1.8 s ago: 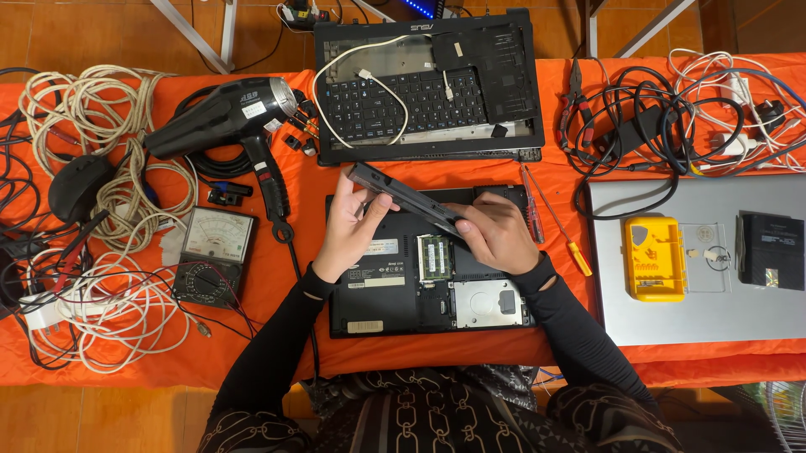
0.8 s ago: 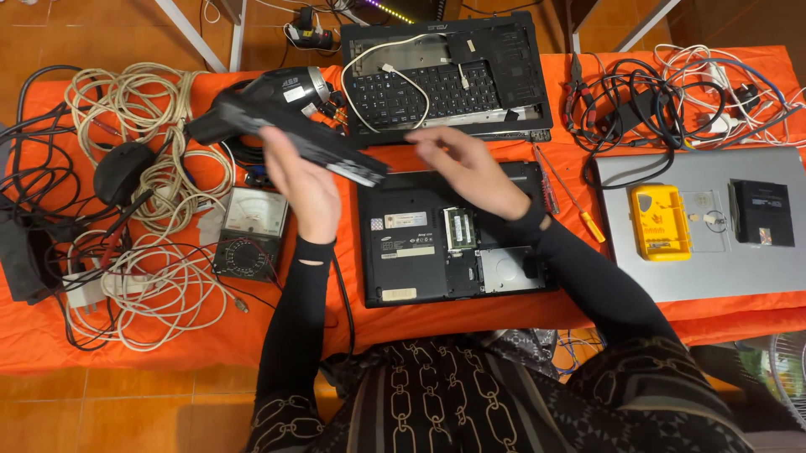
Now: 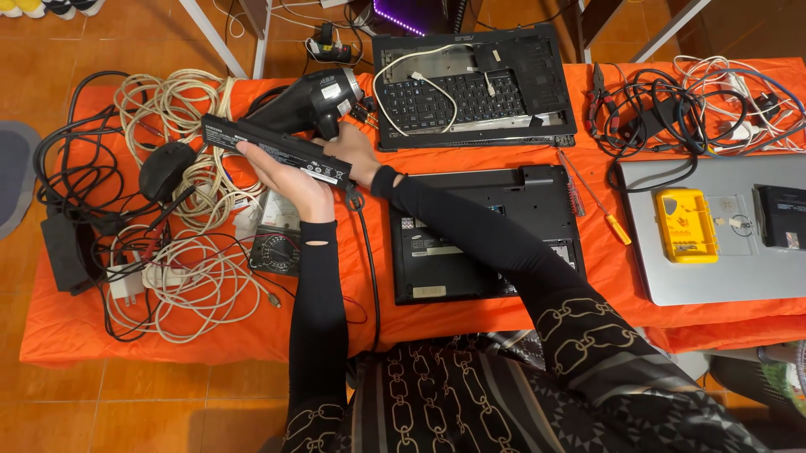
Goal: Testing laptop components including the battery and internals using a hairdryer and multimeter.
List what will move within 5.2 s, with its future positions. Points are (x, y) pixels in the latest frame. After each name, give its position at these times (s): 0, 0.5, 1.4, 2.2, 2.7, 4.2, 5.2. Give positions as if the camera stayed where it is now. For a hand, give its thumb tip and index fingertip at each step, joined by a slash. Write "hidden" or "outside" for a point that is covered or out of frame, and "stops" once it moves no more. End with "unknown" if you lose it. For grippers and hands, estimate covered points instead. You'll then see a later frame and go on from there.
black laptop battery: (276, 150) (266, 158) (330, 147) (328, 145) (321, 150) stops
black hair dryer: (310, 104) (387, 74) (537, 124) (527, 134) (535, 129) stops
left hand: (241, 151)/(245, 130) (230, 158)/(234, 133) (304, 131)/(317, 115) (309, 138)/(291, 125) (305, 147)/(291, 142) (311, 146)/(289, 135) (310, 145)/(289, 135)
right hand: (312, 141)/(329, 142) (387, 124)/(394, 103) (512, 179)/(513, 172) (502, 189)/(504, 186) stops

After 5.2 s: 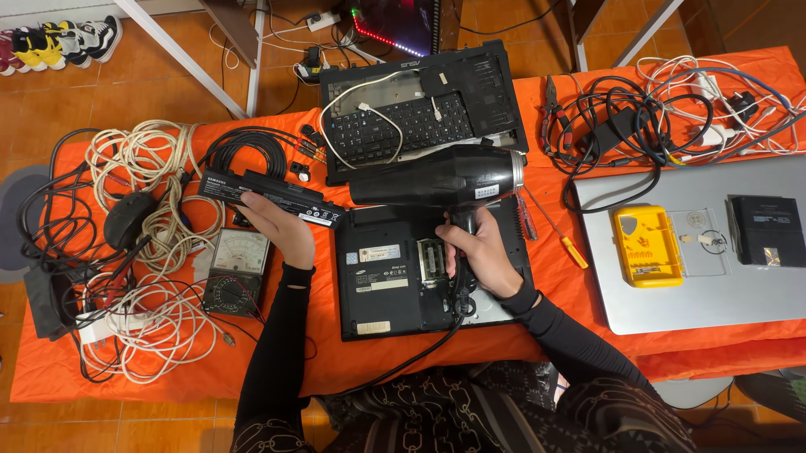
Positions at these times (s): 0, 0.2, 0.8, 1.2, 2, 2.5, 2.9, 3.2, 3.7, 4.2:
black laptop battery: (272, 199) (272, 199) (272, 199) (272, 198) (272, 195) (274, 190) (274, 191) (273, 190) (287, 191) (303, 190)
left hand: (249, 198)/(239, 185) (249, 199)/(240, 182) (248, 199)/(241, 183) (249, 198)/(241, 183) (247, 198)/(233, 184) (254, 193)/(264, 183) (253, 193)/(262, 182) (250, 193)/(259, 181) (265, 185)/(279, 177) (285, 175)/(304, 180)

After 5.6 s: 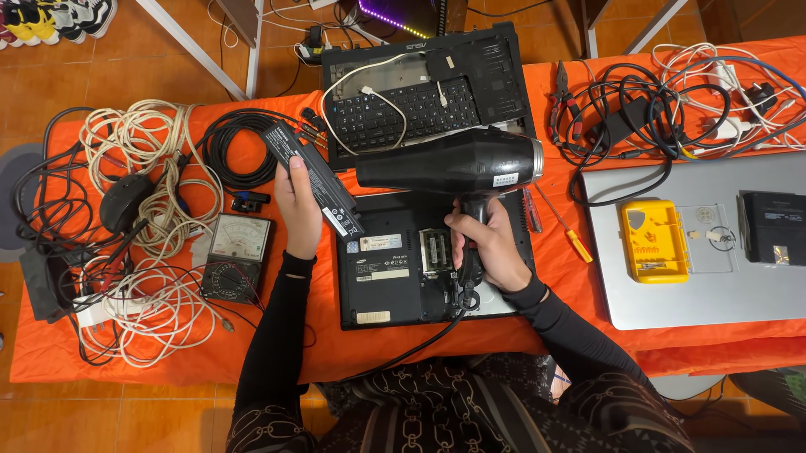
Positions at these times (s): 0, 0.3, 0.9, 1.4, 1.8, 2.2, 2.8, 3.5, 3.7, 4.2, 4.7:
black laptop battery: (314, 180) (313, 180) (311, 179) (311, 179) (311, 180) (311, 180) (329, 185) (323, 185) stops
left hand: (295, 161)/(313, 165) (293, 160)/(311, 164) (292, 161)/(310, 168) (291, 162)/(310, 168) (292, 162)/(311, 167) (291, 161)/(310, 167) (319, 168)/(333, 174) (309, 163)/(324, 169) stops

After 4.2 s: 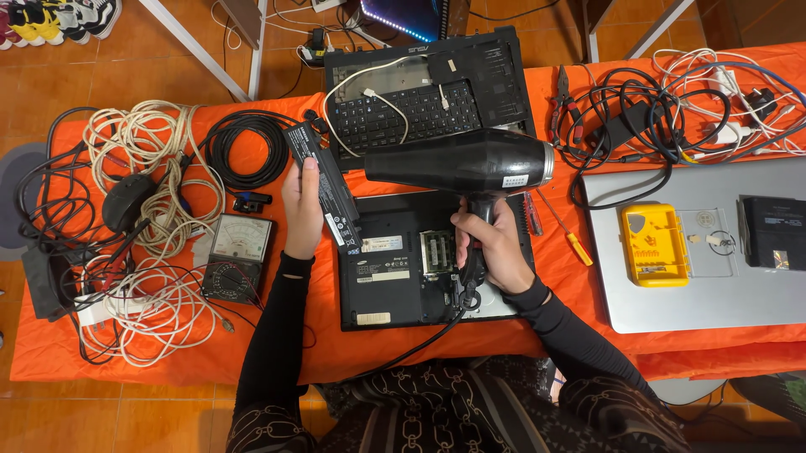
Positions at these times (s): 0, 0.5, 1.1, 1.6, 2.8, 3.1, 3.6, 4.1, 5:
black laptop battery: (325, 185) (324, 184) (323, 184) (322, 183) (325, 184) (324, 183) (330, 186) (301, 183) (297, 181)
left hand: (310, 162)/(325, 166) (309, 163)/(326, 168) (307, 162)/(324, 165) (306, 161)/(324, 167) (307, 162)/(325, 166) (308, 161)/(324, 168) (317, 165)/(335, 167) (289, 159)/(298, 138) (294, 159)/(294, 139)

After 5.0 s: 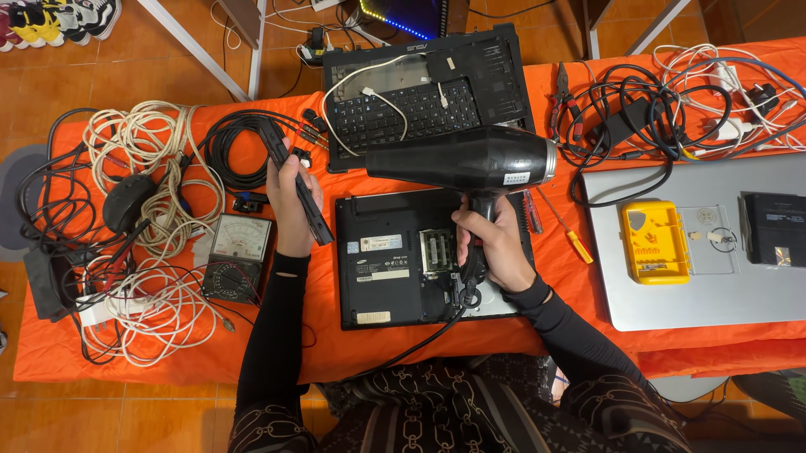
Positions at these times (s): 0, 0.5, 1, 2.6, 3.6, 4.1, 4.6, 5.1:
black laptop battery: (295, 180) (297, 181) (298, 181) (298, 180) (298, 181) (306, 183) (279, 175) (280, 174)
black hair dryer: (472, 160) (472, 160) (471, 160) (470, 159) (470, 160) (470, 160) (456, 168) (455, 167)
left hand: (291, 158)/(292, 137) (293, 157)/(292, 137) (295, 159)/(293, 137) (294, 158)/(292, 136) (295, 158)/(292, 136) (322, 165)/(301, 144) (278, 155)/(258, 144) (268, 158)/(259, 148)

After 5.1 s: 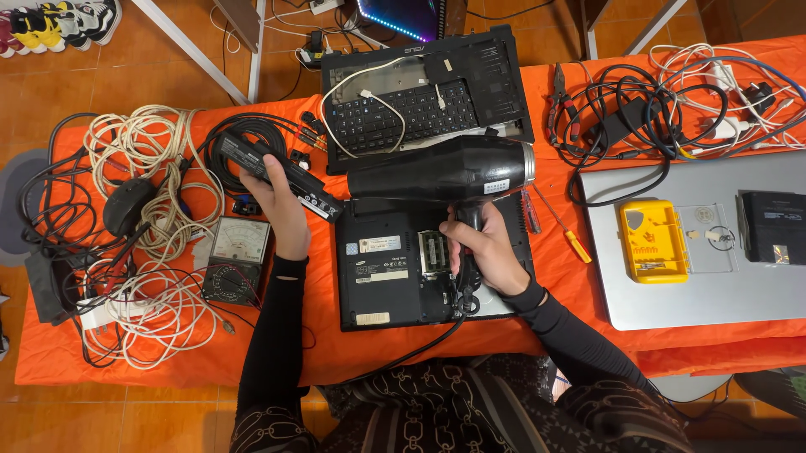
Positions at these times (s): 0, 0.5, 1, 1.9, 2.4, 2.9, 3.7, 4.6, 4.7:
black laptop battery: (281, 177) (277, 173) (273, 176) (280, 173) (288, 173) (295, 174) (315, 180) stops
left hand: (268, 162)/(260, 152) (270, 161)/(246, 152) (276, 157)/(246, 151) (249, 164)/(274, 137) (256, 164)/(297, 151) (263, 167)/(310, 163) (293, 164)/(323, 170) (306, 165)/(323, 150) (311, 167)/(321, 144)

